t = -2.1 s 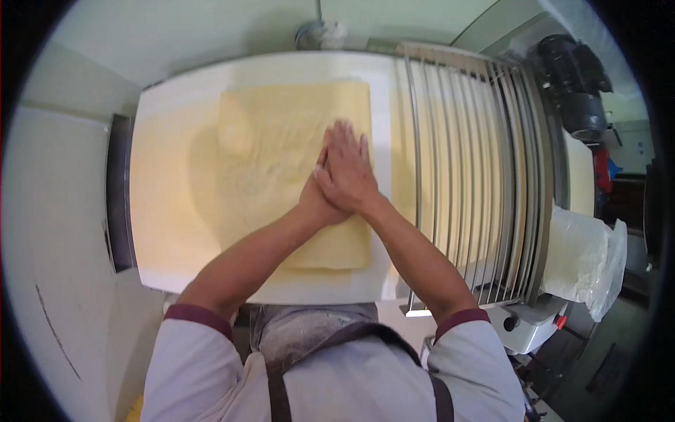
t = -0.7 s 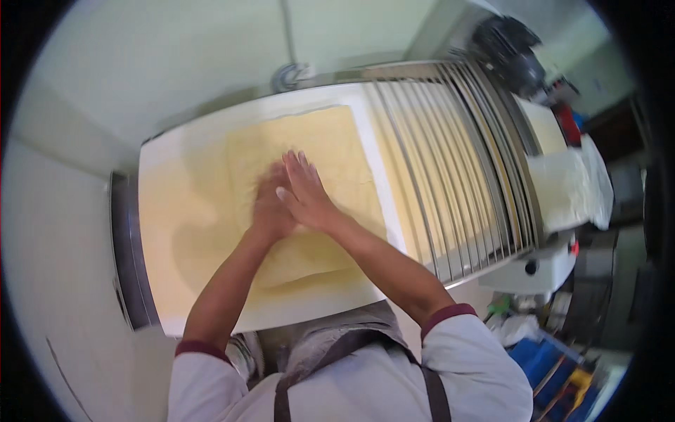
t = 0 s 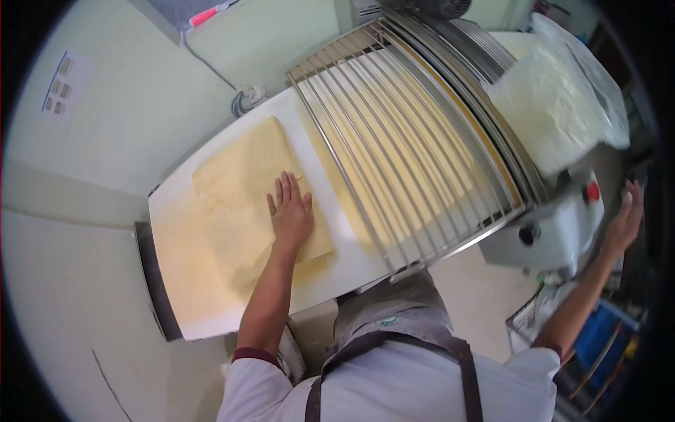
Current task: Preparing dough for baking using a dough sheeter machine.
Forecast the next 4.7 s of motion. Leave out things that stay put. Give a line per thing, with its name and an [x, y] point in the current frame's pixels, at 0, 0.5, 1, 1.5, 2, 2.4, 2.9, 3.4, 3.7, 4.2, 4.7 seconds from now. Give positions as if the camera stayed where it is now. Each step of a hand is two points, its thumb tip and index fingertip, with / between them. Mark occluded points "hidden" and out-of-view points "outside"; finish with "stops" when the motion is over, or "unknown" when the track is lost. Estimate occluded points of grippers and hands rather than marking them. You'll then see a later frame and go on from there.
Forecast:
pale yellow dough sheet: [258, 200] [259, 206] [275, 200] stops
left hand: [303, 193]/[284, 174] [327, 239]/[297, 226] [516, 286]/[504, 279] [552, 253]/[550, 248] [549, 270]/[553, 261] [554, 264]/[552, 256] [562, 246]/[559, 239] [558, 239]/[553, 235] [557, 245]/[547, 243] [548, 255]/[541, 258] [547, 260]/[540, 261]
right hand: [630, 193]/[632, 179] [582, 150]/[574, 164] [565, 131]/[546, 133] [554, 146]/[536, 149] [585, 220]/[589, 214] [572, 231]/[574, 233] [513, 255]/[496, 229] [507, 242]/[494, 216] [518, 263]/[502, 237] [585, 209]/[586, 209] [558, 165]/[543, 158]

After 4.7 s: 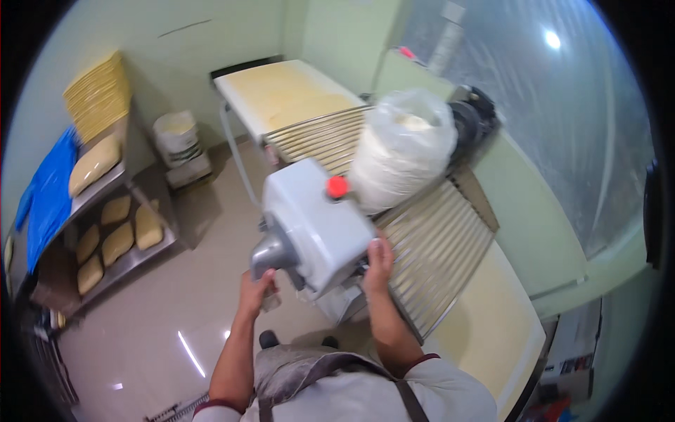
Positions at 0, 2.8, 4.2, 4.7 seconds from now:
pale yellow dough sheet: [308, 104] [308, 104] [476, 328] [485, 337]
gray sheeter adjustment lever: [265, 258] hidden [340, 286] hidden
left hand: [273, 269]/[272, 276] [323, 206]/[333, 181] [452, 326]/[444, 326] [436, 312]/[430, 311]
right hand: [374, 239]/[374, 226] [494, 394]/[493, 393] [508, 380]/[509, 377] [501, 389]/[503, 385]

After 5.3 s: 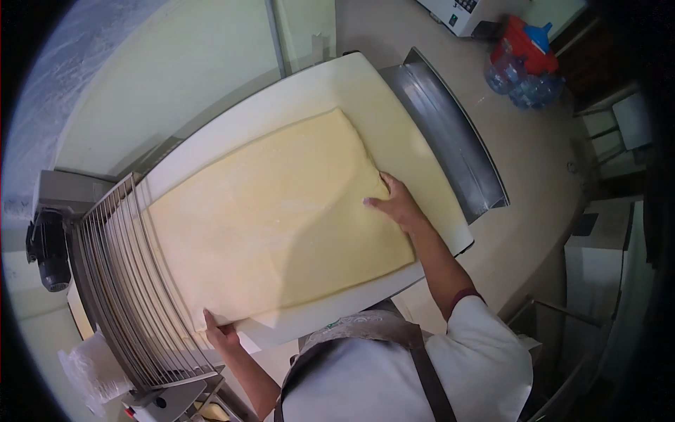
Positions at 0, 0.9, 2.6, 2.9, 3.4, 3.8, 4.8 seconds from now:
pale yellow dough sheet: [280, 222] [277, 218] hidden hidden [142, 375] [142, 375] [143, 319]
left hand: [204, 309]/[210, 305] [361, 139]/[338, 111] [186, 404]/[189, 401] [187, 405]/[190, 405] [187, 403]/[188, 402] [184, 407]/[182, 405] [190, 421]/[190, 420]
right hand: [367, 198]/[371, 171] [411, 247]/[416, 219] [137, 403]/[132, 389] [138, 403]/[131, 387] [135, 408]/[129, 394] [150, 381]/[135, 374] [196, 326]/[179, 318]

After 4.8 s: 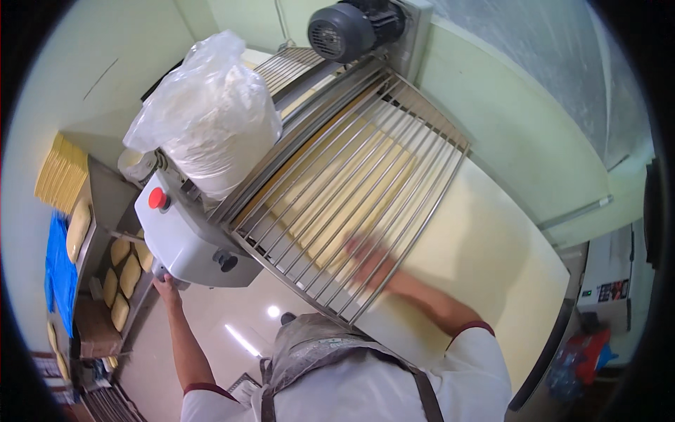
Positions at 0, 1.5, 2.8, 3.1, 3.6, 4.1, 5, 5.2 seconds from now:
pale yellow dough sheet: [343, 200] [148, 129] [201, 99] [244, 105] [399, 295] stops
gray sheeter adjustment lever: [160, 270] [171, 265] [167, 267] [167, 267] [167, 267] [167, 267] [179, 265] [175, 266]
left hand: [168, 271]/[160, 260] [201, 266]/[196, 265] [221, 119]/[230, 108] [263, 70]/[270, 62] [280, 67]/[294, 74] [184, 98]/[194, 94] [200, 273]/[198, 270] [198, 271]/[197, 270]
right hand: [357, 267]/[352, 242] [266, 216]/[261, 208] [215, 263]/[245, 255] [230, 304]/[262, 307] [248, 333]/[280, 344] [203, 248]/[236, 241] [155, 188]/[174, 176] [156, 186]/[174, 176]

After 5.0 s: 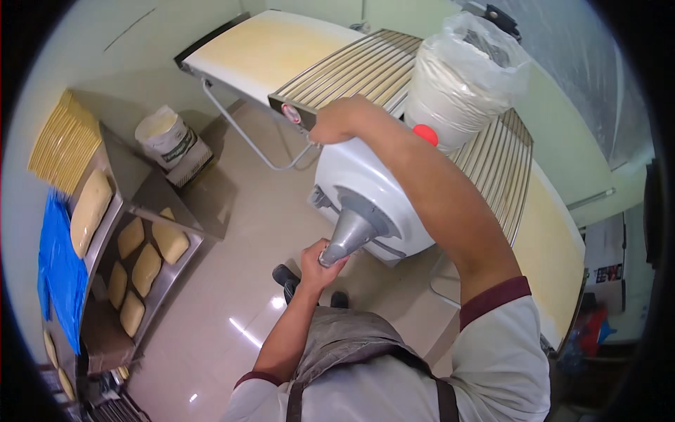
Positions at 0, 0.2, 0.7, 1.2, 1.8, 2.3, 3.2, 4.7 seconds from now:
pale yellow dough sheet: [543, 232] [543, 232] [543, 232] [543, 232] [543, 232] [543, 232] [340, 93] [321, 104]
left hand: [344, 252]/[336, 249] [343, 250]/[335, 249] [341, 250]/[330, 247] [344, 252]/[331, 245] [281, 241]/[285, 213] [246, 105]/[248, 95] [288, 53]/[293, 57] [351, 71]/[369, 55]
right hand: [313, 136]/[328, 127] [320, 133]/[329, 127] [318, 130]/[329, 126] [321, 131]/[333, 128] [330, 144]/[337, 135] [364, 142]/[373, 131] [259, 61]/[278, 54] [332, 86]/[342, 90]

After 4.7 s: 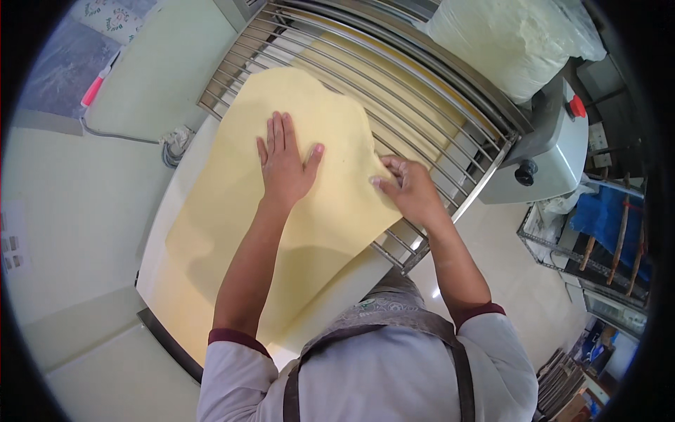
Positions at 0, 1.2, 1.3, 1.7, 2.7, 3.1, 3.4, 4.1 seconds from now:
pale yellow dough sheet: [290, 200] [245, 269] [247, 271] [272, 253] [268, 275] [266, 272] [279, 250] [276, 251]
left hand: [319, 146]/[284, 114] [182, 308]/[166, 301] [174, 298]/[160, 290] [164, 255]/[162, 256] [161, 254]/[160, 260] [159, 271]/[157, 273] [209, 301]/[206, 298] [176, 267]/[178, 266]
right hand: [376, 177]/[375, 161] [502, 175]/[521, 150] [364, 267]/[368, 239] [277, 343]/[293, 323] [247, 368]/[249, 360] [245, 373]/[247, 363] [279, 346]/[289, 332] [301, 340]/[304, 329]

